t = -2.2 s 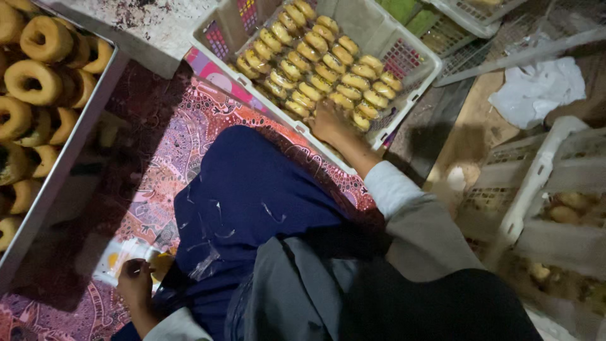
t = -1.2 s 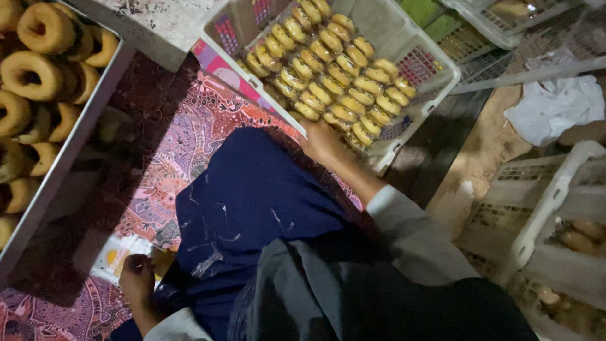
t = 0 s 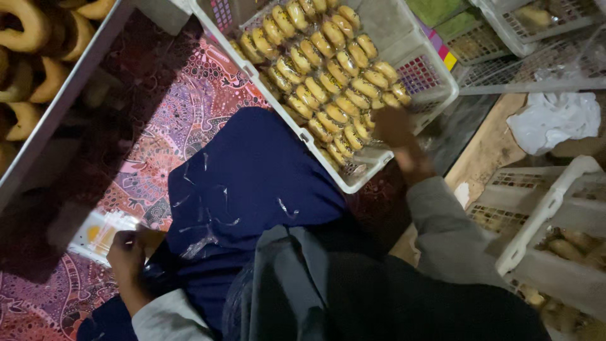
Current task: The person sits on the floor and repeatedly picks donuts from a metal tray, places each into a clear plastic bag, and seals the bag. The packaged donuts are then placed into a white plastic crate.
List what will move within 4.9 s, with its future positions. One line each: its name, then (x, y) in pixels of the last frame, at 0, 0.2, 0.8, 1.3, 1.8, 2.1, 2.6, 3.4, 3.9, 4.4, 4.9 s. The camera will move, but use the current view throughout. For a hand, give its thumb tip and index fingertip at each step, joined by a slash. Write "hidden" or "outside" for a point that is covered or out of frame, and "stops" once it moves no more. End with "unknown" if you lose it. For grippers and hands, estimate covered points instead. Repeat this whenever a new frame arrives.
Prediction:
clear plastic bag with yellow logo: (148, 242) (151, 243) (148, 243) (145, 241) (146, 242) (147, 243) (149, 245) (148, 246) (143, 248) (88, 284) outside
left hand: (141, 234)/(135, 233) (141, 235)/(138, 234) (136, 238)/(133, 238) (138, 236)/(134, 239) (138, 239)/(135, 241) (142, 240)/(137, 241) (143, 243)/(139, 243) (143, 244)/(137, 246) (132, 244)/(127, 243) (78, 291)/(42, 288) outside
right hand: (360, 122)/(364, 116) (319, 175)/(311, 159) (361, 131)/(368, 129) (363, 131)/(363, 120) (370, 125)/(373, 123) (385, 112)/(394, 109) (385, 115)/(400, 96) (353, 150)/(368, 136) (325, 154)/(320, 150) (89, 262)/(80, 257) outside

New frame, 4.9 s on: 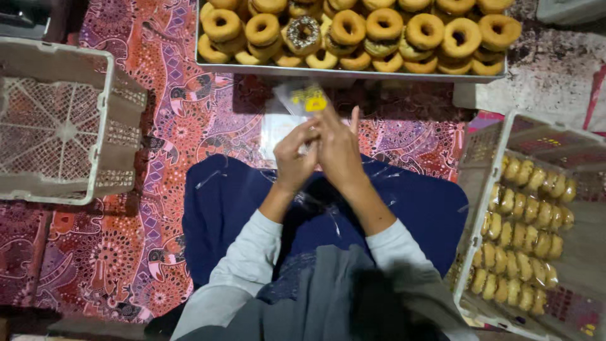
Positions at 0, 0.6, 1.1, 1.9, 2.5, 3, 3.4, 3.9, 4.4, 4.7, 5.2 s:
sprinkled donut: (263, 30) (280, 46) (257, 111) (248, 194) (227, 231) (230, 216) (233, 207) (210, 198) (310, 175) (341, 153) (349, 150)
clear plastic bag with yellow logo: (305, 100) (221, 102) (217, 106) (247, 193) (225, 221) (232, 207) (234, 199) (210, 198) (308, 176) (341, 153) (349, 150)
left hand: (312, 137)/(314, 126) (199, 98)/(206, 95) (192, 113)/(211, 97) (232, 194)/(232, 188) (205, 205)/(210, 203) (211, 209)/(212, 205) (200, 213)/(192, 204) (180, 214)/(182, 213) (289, 181)/(286, 181) (288, 156)/(287, 153) (296, 158)/(296, 152)
right hand: (315, 135)/(312, 123) (271, 57)/(295, 38) (255, 131)/(265, 97) (250, 190)/(246, 178) (222, 206)/(221, 200) (241, 174)/(233, 163) (245, 213)/(243, 199) (225, 185)/(224, 180) (295, 188)/(299, 183) (339, 150)/(345, 138) (305, 139)/(311, 131)

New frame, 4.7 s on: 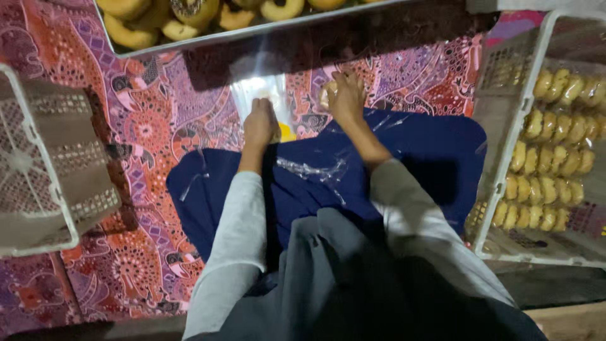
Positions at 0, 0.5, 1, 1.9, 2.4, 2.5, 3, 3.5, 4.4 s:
sprinkled donut: (194, 6) (194, 6) (200, 1) outside (209, 102) (211, 104) (195, 92) (210, 121) (204, 201)
clear plastic bag with yellow logo: hidden (274, 103) (247, 95) (155, 90) (180, 93) (180, 94) (188, 98) (202, 120) (195, 202)
left hand: (269, 109)/(267, 106) (278, 110)/(277, 103) (239, 91)/(222, 72) (132, 82)/(147, 76) (131, 83)/(136, 44) (144, 99)/(129, 67) (176, 113)/(189, 80) (250, 166)/(189, 130) (197, 178)/(198, 170)
right hand: (328, 93)/(333, 77) (285, 87)/(292, 74) (266, 97)/(260, 79) (212, 19)/outside (223, 128)/(221, 77) (220, 134)/(219, 76) (206, 122)/(196, 72) (229, 134)/(224, 97) (194, 176)/(173, 162)

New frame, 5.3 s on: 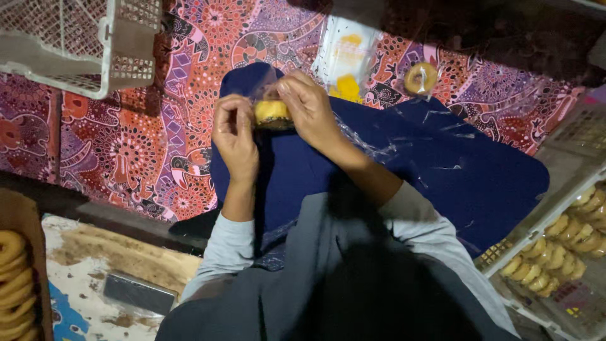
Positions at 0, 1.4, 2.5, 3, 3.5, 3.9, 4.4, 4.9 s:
sprinkled donut: (273, 114) (267, 121) (442, 69) stops
sprinkled donut: hidden hidden hidden hidden hidden outside (340, 24) (325, 63)
clear plastic bag with yellow logo: (271, 104) (265, 113) (442, 69) stops
clear plastic bag with yellow logo: hidden hidden (369, 61) (370, 68) (306, 7) (300, 1) (330, 5) (315, 53)
left hand: (247, 110)/(249, 111) (232, 125)/(236, 129) (368, 66)/(372, 59) (366, 54)/(367, 37) outside outside outside (330, 85)/(318, 60)
right hand: (281, 91)/(275, 94) (289, 113)/(293, 113) (392, 50)/(408, 34) (383, 66)/(382, 39) outside outside (336, 52)/(356, 2) (339, 74)/(339, 41)

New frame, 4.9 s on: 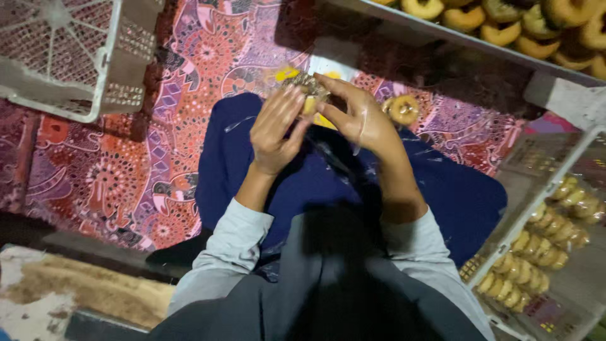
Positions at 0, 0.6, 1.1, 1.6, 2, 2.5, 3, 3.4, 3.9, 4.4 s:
sprinkled donut: (404, 109) (404, 109) (404, 109) (404, 109) (404, 109) (404, 109) (417, 108) (459, 154) (597, 202) (585, 175)
sprinkled donut: (305, 95) (258, 156) (267, 135) (275, 150) (251, 114) (340, 118) (399, 106) (440, 156) (596, 198) (578, 179)
clear plastic bag with yellow logo: (404, 109) (404, 109) (404, 109) (404, 109) (404, 109) (404, 109) (417, 108) (460, 154) (600, 198) (587, 169)
clear plastic bag with yellow logo: (294, 85) (256, 149) (262, 123) (273, 144) (251, 116) (340, 118) (399, 106) (441, 155) (598, 194) (579, 177)
clear plastic bag with yellow logo: hidden hidden hidden hidden hidden hidden hidden hidden (344, 95) (371, 101)
left hand: (309, 114)/(298, 91) (242, 130)/(247, 123) (246, 135)/(242, 121) (251, 133)/(258, 129) (232, 136)/(238, 140) (319, 129)/(316, 132) (401, 105)/(399, 99) (412, 170)/(440, 151) (342, 96)/(340, 90) (366, 96)/(374, 89)
right hand: (317, 104)/(317, 75) (255, 144)/(250, 132) (279, 148)/(270, 112) (283, 131)/(279, 114) (286, 115)/(286, 119) (342, 118)/(341, 108) (424, 95)/(425, 86) (462, 138)/(444, 126) (585, 181)/(589, 185) (380, 94)/(387, 80)

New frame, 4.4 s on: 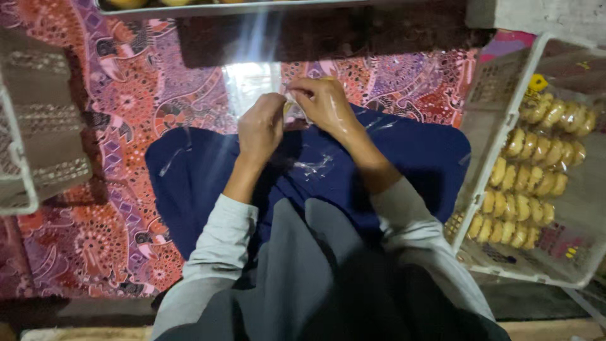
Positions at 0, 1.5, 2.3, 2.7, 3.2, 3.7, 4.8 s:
sprinkled donut: hidden hidden (221, 80) (202, 134) (189, 208) (184, 196) (245, 151)
clear plastic bag with yellow logo: (289, 109) (213, 57) (205, 67) (189, 128) (185, 203) (179, 184) (245, 151)
left hand: (279, 108)/(281, 100) (200, 43)/(194, 40) (165, 63)/(200, 26) (237, 153)/(229, 139) (174, 186)/(176, 175) (168, 191)/(165, 177) (234, 165)/(233, 168)
right hand: (297, 98)/(300, 81) outside (240, 104)/(239, 50) (236, 138)/(211, 105) (186, 194)/(178, 186) (211, 195)/(195, 160) (254, 132)/(256, 115)

